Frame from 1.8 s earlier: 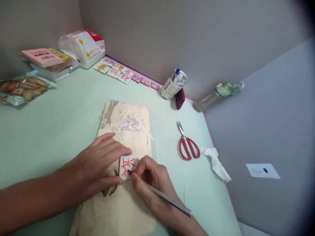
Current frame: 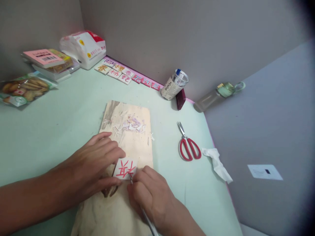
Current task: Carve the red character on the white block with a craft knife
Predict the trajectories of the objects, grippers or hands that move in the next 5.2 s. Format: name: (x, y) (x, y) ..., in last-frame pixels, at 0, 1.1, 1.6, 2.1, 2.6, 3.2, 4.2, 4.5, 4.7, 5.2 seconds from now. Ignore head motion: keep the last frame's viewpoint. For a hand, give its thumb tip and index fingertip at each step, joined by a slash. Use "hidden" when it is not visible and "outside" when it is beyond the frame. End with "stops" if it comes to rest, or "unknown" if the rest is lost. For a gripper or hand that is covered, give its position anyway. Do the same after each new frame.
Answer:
silver craft knife: (147, 215) (150, 211) (149, 210) (152, 209) (160, 194) (159, 197) (167, 190) stops
left hand: (120, 173)/(121, 164) (121, 163)/(124, 175) (116, 166)/(120, 177) (115, 153)/(114, 164) (120, 168)/(128, 167) (121, 177)/(127, 164) (119, 174)/(130, 162) (121, 176)/(130, 164) stops
right hand: (134, 185)/(131, 204) (135, 180)/(132, 200) (132, 181)/(131, 200) (133, 181)/(137, 198) (132, 179)/(142, 186) (132, 179)/(141, 188) (140, 174)/(149, 182) (140, 170)/(149, 180) (140, 170)/(150, 179) (140, 171)/(148, 182)

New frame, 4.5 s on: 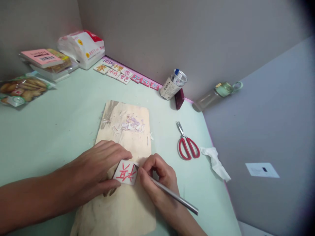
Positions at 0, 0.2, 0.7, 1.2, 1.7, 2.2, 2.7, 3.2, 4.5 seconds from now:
silver craft knife: (166, 189) (166, 190) (165, 191) (164, 194) (163, 194) (163, 196) (163, 199) (163, 200) (164, 197)
left hand: (121, 175)/(130, 163) (119, 175)/(130, 163) (121, 176)/(130, 164) (119, 173)/(130, 164) (119, 173)/(130, 163) (119, 173)/(130, 162) (119, 174)/(129, 162) (120, 174)/(129, 162) (129, 180)/(135, 163)
right hand: (140, 169)/(148, 179) (139, 169)/(149, 178) (140, 170)/(147, 180) (138, 172)/(145, 181) (137, 174)/(144, 181) (136, 175)/(144, 183) (136, 177)/(144, 185) stops

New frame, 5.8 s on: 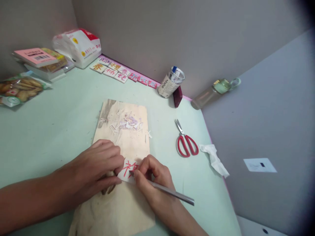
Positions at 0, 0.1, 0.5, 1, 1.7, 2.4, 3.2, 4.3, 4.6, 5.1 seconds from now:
silver craft knife: (162, 187) (162, 188) (161, 192) (161, 198) (152, 210) (157, 205) (166, 189) (162, 193) stops
left hand: (121, 174)/(110, 178) (122, 173)/(113, 176) (127, 176)/(126, 164) (126, 176)/(125, 165) (127, 173)/(135, 165) (122, 165)/(121, 175) (125, 173)/(131, 157) (125, 172)/(129, 159) (124, 173)/(129, 159) (126, 171)/(134, 167)
right hand: (135, 173)/(145, 180) (134, 174)/(144, 180) (133, 175)/(143, 182) (133, 182)/(143, 188) (134, 182)/(135, 204) (135, 180)/(139, 195) (139, 173)/(147, 179) (137, 177)/(145, 184) (136, 180)/(145, 185) (135, 183)/(144, 188)

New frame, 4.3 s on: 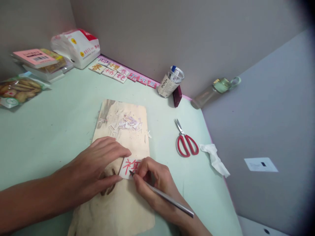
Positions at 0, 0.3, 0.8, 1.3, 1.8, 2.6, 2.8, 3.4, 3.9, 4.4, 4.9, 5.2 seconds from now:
white block with red character: (129, 168) (129, 168) (129, 169) (130, 167) (130, 168) (131, 166) (131, 166) (125, 176) stops
silver craft knife: (162, 193) (162, 194) (161, 195) (159, 209) (159, 203) (166, 189) (163, 187) (167, 176) (160, 186) (156, 194) (156, 191) (157, 189)
left hand: (124, 172)/(128, 159) (124, 174)/(128, 159) (125, 172)/(133, 168) (123, 168)/(126, 174) (118, 166)/(115, 177) (118, 171)/(127, 156) (118, 171)/(128, 156) (113, 169)/(132, 150) (120, 179)/(132, 154) (121, 176)/(130, 154) (119, 176)/(130, 156) (117, 177)/(129, 156)
right hand: (136, 178)/(144, 185) (135, 181)/(144, 186) (134, 183)/(144, 188) (137, 181)/(143, 199) (135, 181)/(144, 194) (136, 174)/(144, 184) (135, 173)/(142, 182) (136, 169)/(143, 173) (133, 173)/(139, 179) (131, 175)/(135, 183) (133, 176)/(138, 185) (133, 176)/(138, 184)

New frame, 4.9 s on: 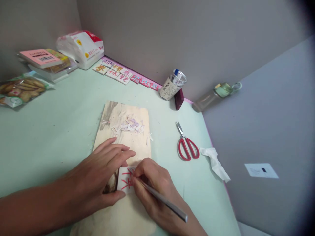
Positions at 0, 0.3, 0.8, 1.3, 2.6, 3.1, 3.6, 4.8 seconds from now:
white block with red character: (126, 180) (126, 180) (127, 180) (128, 180) (128, 179) (128, 179) (131, 175) (131, 175)
silver craft knife: (158, 195) (160, 194) (161, 188) (163, 185) (163, 191) (164, 189) (164, 200) (165, 209)
left hand: (121, 179)/(132, 158) (118, 179)/(132, 158) (119, 179)/(133, 156) (120, 180)/(134, 162) (124, 178)/(130, 171) (120, 179)/(129, 172) (123, 174)/(125, 171) (130, 179)/(122, 173)
right hand: (135, 179)/(141, 188) (135, 179)/(140, 187) (137, 180)/(141, 186) (136, 176)/(143, 184) (135, 178)/(142, 186) (134, 177)/(144, 188) (136, 179)/(145, 189) (138, 183)/(145, 194)

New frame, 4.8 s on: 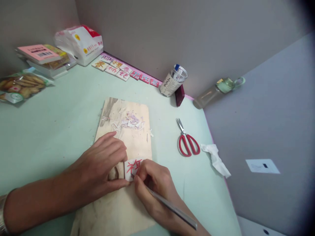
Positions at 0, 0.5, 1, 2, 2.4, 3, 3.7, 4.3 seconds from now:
white block with red character: (132, 170) (132, 170) (132, 168) (129, 167) (125, 168) stops
silver craft knife: (165, 202) (166, 204) (167, 195) (169, 186) (167, 189) (167, 196) (166, 200) (162, 206)
left hand: (131, 173)/(123, 168) (131, 174)/(123, 168) (130, 175)/(121, 167) (120, 169)/(128, 160) (123, 176)/(132, 160) (127, 177)/(132, 160) (116, 172)/(131, 161) (117, 171)/(130, 160)
right hand: (139, 177)/(145, 188) (140, 181)/(147, 191) (141, 179)/(149, 187) (142, 173)/(151, 181) (140, 171)/(149, 181) (138, 172)/(148, 182) (139, 172)/(146, 185) (137, 174)/(143, 187)

